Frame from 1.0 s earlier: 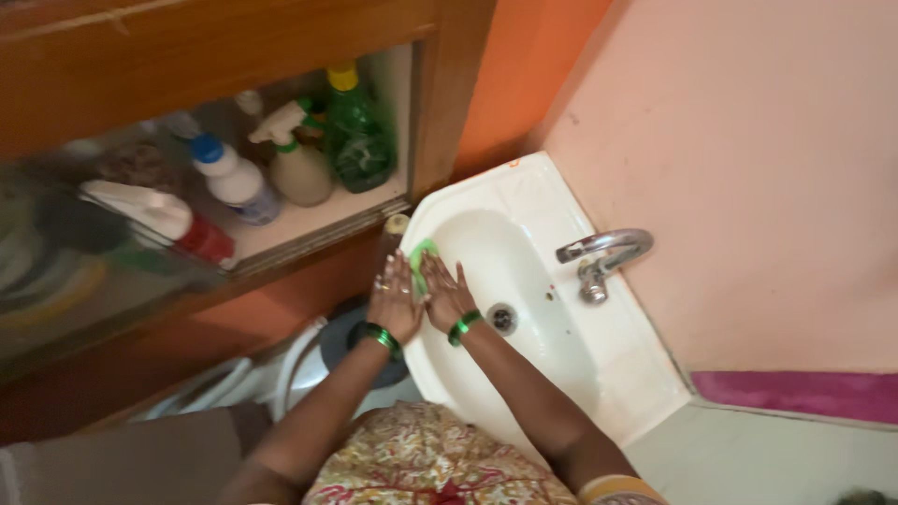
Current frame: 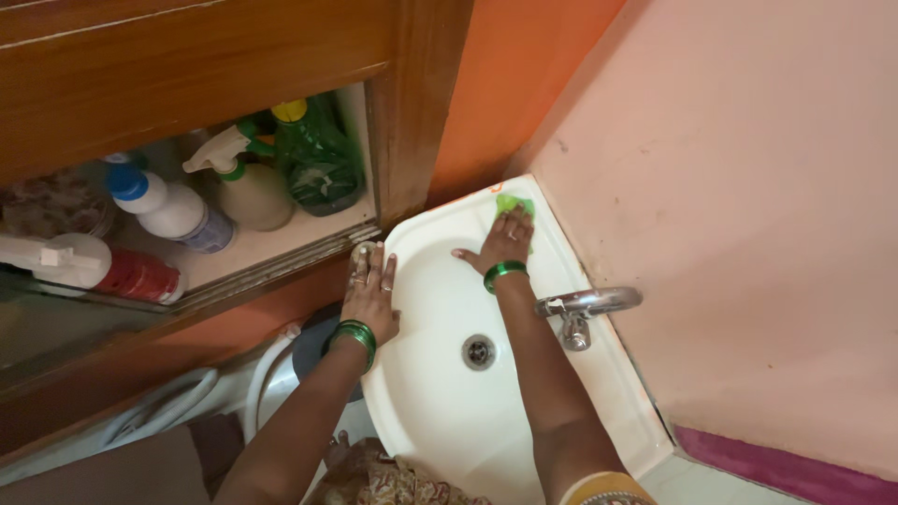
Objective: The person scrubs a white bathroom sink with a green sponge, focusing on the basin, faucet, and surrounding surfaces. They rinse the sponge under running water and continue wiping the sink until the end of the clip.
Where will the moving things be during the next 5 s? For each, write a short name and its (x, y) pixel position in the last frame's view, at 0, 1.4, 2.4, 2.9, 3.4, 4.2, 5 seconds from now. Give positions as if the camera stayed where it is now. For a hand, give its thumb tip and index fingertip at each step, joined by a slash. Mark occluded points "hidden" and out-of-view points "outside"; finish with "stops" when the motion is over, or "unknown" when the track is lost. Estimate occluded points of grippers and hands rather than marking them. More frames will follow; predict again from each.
green sponge: (515, 209) (542, 286) (454, 225) (552, 280) (496, 215) (534, 203) (478, 217)
right hand: (455, 253)/(511, 210) (493, 314)/(539, 287) (426, 285)/(452, 228) (499, 315)/(544, 281) (454, 272)/(483, 212) (484, 230)/(527, 197) (433, 261)/(465, 216)

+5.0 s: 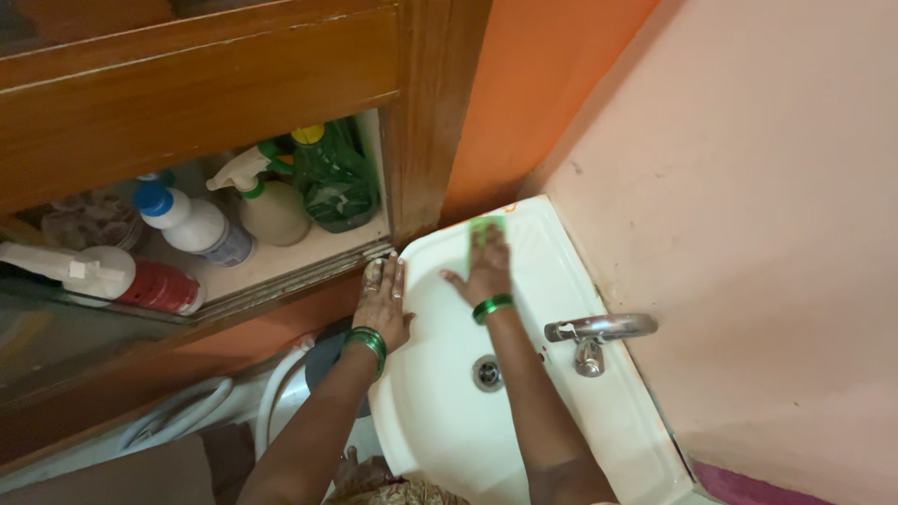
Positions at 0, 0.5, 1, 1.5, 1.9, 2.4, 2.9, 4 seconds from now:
green sponge: (487, 230) (494, 229) (483, 286) (480, 272) (446, 294) (465, 334) (512, 384) (525, 446)
left hand: (411, 315)/(397, 259) (409, 313)/(397, 258) (407, 313)/(396, 258) (423, 307)/(395, 258) (424, 308)/(396, 259) (422, 339)/(392, 285) (414, 379)/(403, 326) (417, 385)/(416, 335)
right hand: (441, 273)/(474, 228) (469, 254)/(486, 225) (476, 328)/(474, 289) (453, 305)/(467, 272) (436, 341)/(445, 294) (443, 372)/(456, 334) (492, 417)/(504, 380) (489, 466)/(509, 436)

